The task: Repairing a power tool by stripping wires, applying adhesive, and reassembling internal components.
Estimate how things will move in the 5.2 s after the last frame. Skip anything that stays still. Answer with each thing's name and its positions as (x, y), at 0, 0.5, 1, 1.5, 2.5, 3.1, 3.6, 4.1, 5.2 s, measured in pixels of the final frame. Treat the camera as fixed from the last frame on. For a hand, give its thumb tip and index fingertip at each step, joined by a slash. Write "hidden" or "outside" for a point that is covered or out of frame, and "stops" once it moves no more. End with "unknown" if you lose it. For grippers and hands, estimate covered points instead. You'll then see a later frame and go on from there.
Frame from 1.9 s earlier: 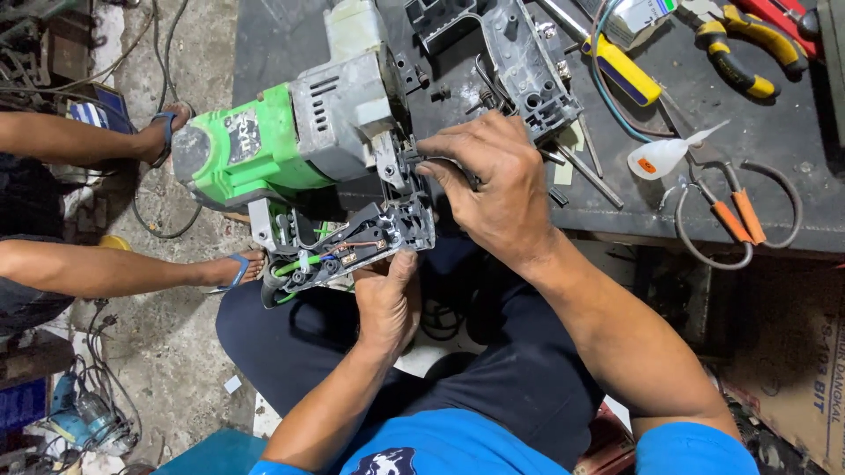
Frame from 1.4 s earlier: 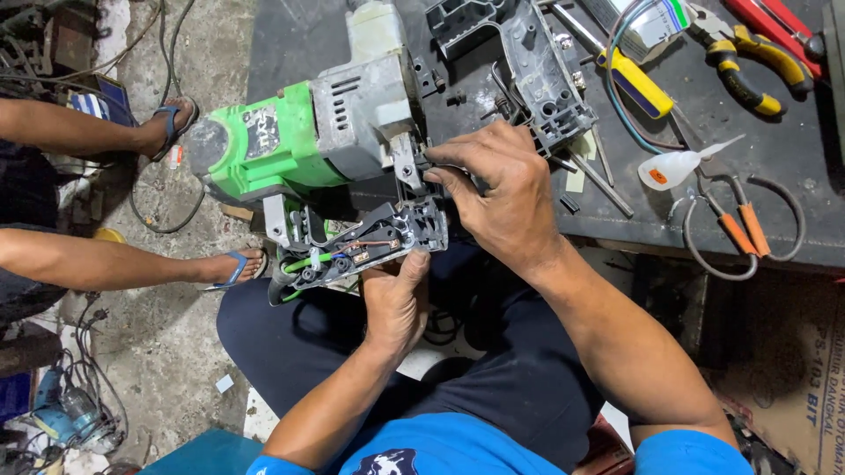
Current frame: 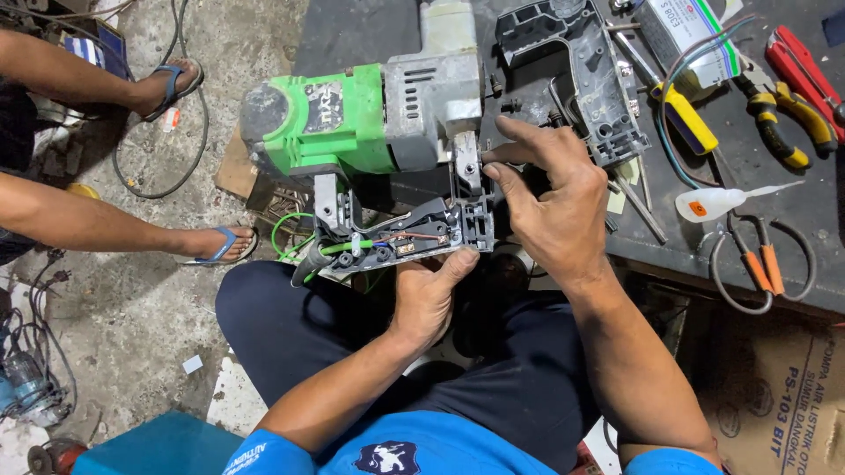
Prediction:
left hand: (474, 249)/(458, 219) (473, 248)/(463, 221) (474, 250)/(469, 229) (470, 278)/(478, 259) (471, 325)/(471, 297) (250, 260)/(262, 253) (271, 229)/(277, 215) (284, 229)/(289, 215) (294, 224)/(295, 220)
right hand: (483, 162)/(501, 117) (480, 165)/(493, 120) (477, 166)/(491, 129) (607, 142)/(616, 115) (621, 221)/(624, 223) (605, 231)/(604, 207) (311, 234)/(308, 179) (305, 229)/(313, 167) (326, 230)/(299, 203)

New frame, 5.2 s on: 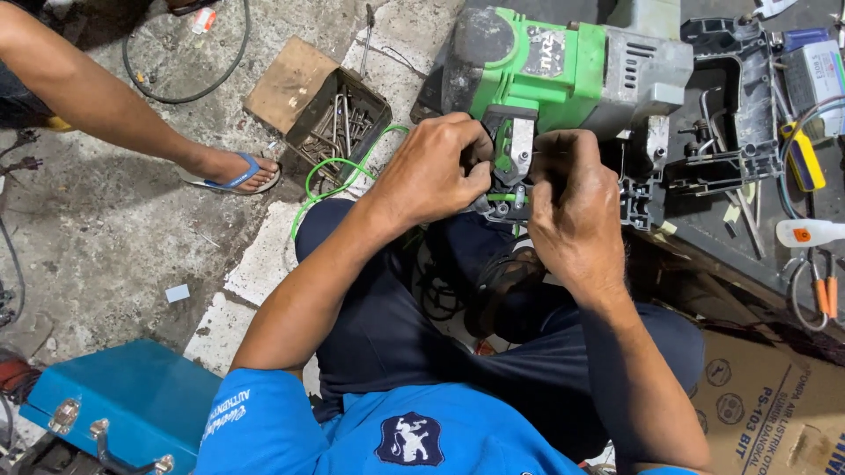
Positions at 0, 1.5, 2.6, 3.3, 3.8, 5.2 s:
left hand: (485, 163)/(482, 159) (481, 194)/(483, 179) (687, 281)/(680, 268) (691, 281)/(684, 265) (683, 279)/(678, 263) (710, 313)/(718, 285)
right hand: (548, 176)/(540, 141) (499, 187)/(500, 191) (752, 251)/(748, 249) (706, 284)/(726, 288) (706, 285)/(726, 285) (679, 297)/(689, 299)

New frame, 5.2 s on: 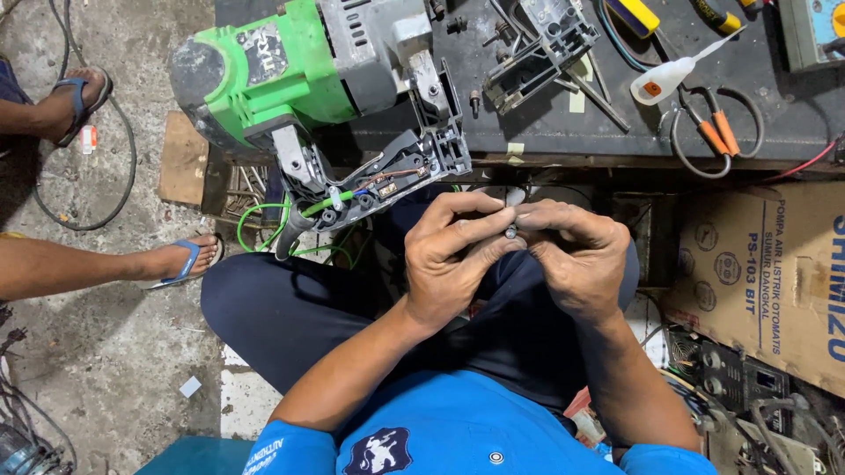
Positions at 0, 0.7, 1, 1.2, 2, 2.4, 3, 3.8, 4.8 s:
white glue bottle with long nozzle: (661, 82) (661, 82) (673, 71) (686, 88) (564, 214) (509, 220) (505, 224) (533, 229) (530, 228)
small dark gray rubber piece: (511, 232) (497, 226) (484, 229) (471, 235) (455, 231) (474, 230) (473, 233) (431, 224) (435, 223)
left hand: (520, 239)/(507, 210) (500, 230)/(497, 214) (489, 233)/(486, 220) (478, 237)/(479, 227) (454, 236)/(466, 225) (470, 234)/(482, 222) (481, 235)/(482, 221) (440, 231)/(431, 214) (445, 228)/(436, 215)
right hand: (510, 227)/(519, 224) (669, 112)/(731, 75) (650, 76)/(685, 69) (662, 89)/(686, 74) (547, 225)/(565, 203) (486, 234)/(507, 210) (485, 227)/(502, 209) (535, 223)/(533, 213) (565, 218)/(533, 214)

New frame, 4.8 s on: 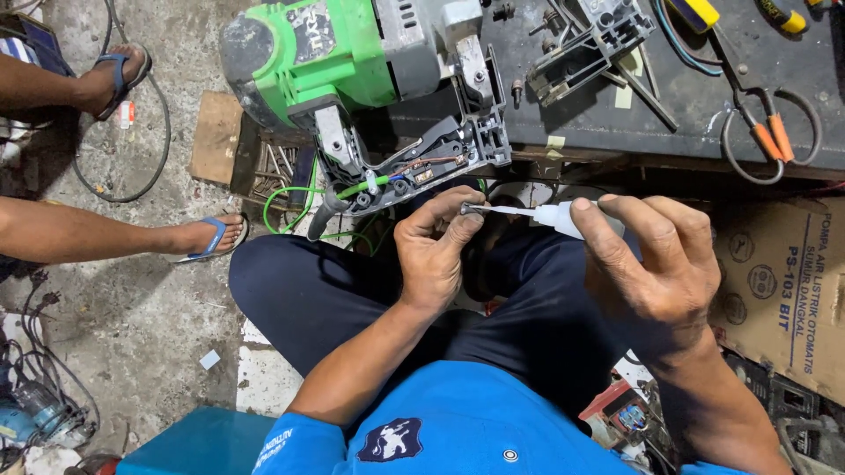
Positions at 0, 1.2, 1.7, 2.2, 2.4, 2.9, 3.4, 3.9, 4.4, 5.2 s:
white glue bottle with long nozzle: (570, 219) (580, 219) (578, 219) (570, 220) (565, 219) (561, 219) (681, 132) (708, 78) stops
small dark gray rubber piece: (470, 210) (461, 204) (460, 204) (458, 203) (460, 205) (461, 208) (456, 207) (443, 214) stops
left hand: (480, 216)/(471, 201) (462, 209)/(469, 194) (458, 209)/(468, 199) (455, 209)/(465, 199) (461, 209)/(469, 198) (462, 211)/(469, 198) (456, 212)/(461, 200) (444, 218)/(455, 209) (442, 219)/(451, 209) (440, 223)/(449, 213)
right hand: (610, 211)/(577, 204) (609, 205)/(593, 203) (613, 205)/(588, 203) (612, 209)/(580, 206) (605, 210)/(573, 204) (606, 211)/(570, 204) (657, 125)/(689, 114) (681, 90)/(723, 80) (763, 146)/(741, 165) (560, 190)/(586, 210)

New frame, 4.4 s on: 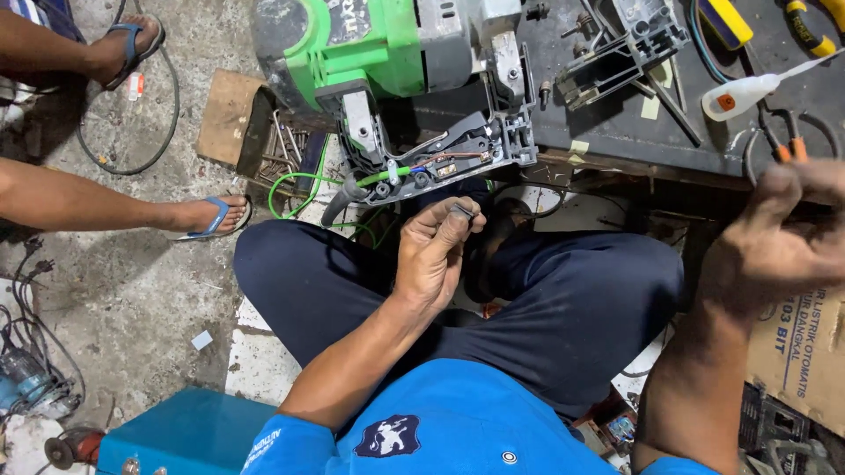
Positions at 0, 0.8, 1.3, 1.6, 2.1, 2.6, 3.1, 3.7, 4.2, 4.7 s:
right hand: (796, 167)/(770, 185) (586, 196)/(609, 218) (579, 190)/(609, 216) (577, 189)/(608, 214) stops

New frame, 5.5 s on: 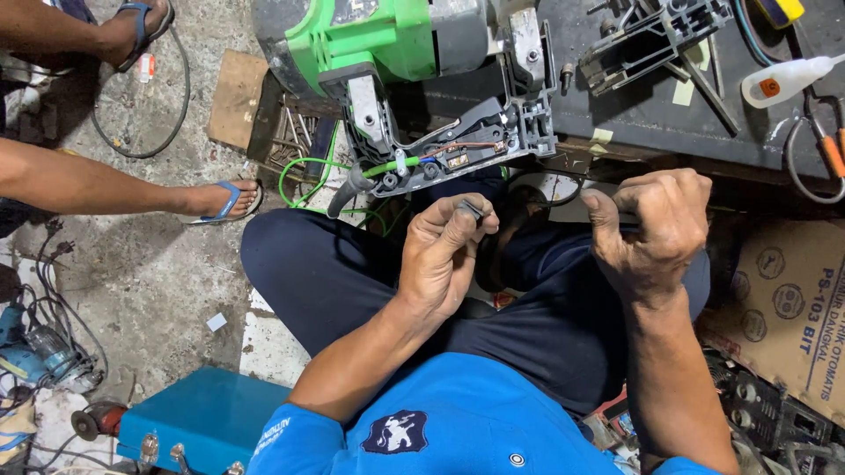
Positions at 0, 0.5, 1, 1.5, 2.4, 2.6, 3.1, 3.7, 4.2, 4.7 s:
small dark gray rubber piece: (470, 210) (484, 212) (505, 234) (511, 233) (512, 238) (512, 236) (519, 245) (511, 249) stops
left hand: (468, 215)/(481, 205) (485, 224)/(486, 210) (513, 246)/(504, 218) (521, 245)/(510, 216) (518, 252)/(514, 223) (519, 248)/(515, 219) (522, 258)/(517, 231) (516, 260)/(511, 246) (516, 259)/(511, 245) (515, 258)/(504, 232)
right hand: (586, 186)/(621, 211) (544, 221)/(572, 205) (513, 234)/(515, 219) (523, 233)/(518, 221) (516, 245)/(523, 224) (516, 249)/(524, 232) (523, 252)/(531, 238) (517, 253)/(520, 247) stops

